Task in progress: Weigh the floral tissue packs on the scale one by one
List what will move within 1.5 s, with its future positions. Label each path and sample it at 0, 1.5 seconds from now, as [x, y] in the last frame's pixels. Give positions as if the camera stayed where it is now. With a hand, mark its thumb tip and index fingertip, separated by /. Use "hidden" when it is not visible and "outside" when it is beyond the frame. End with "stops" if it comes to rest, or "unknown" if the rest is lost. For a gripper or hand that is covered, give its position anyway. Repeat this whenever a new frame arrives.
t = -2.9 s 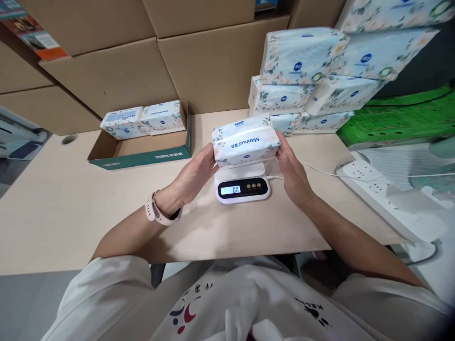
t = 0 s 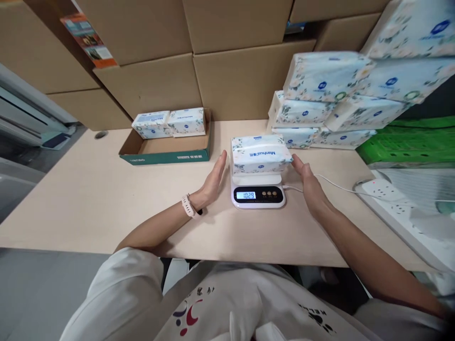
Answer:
floral tissue pack: [260, 154] [160, 140]
left hand: [222, 153]/[225, 148] [159, 131]/[151, 124]
right hand: [304, 163]/[289, 154] [176, 153]/[181, 146]

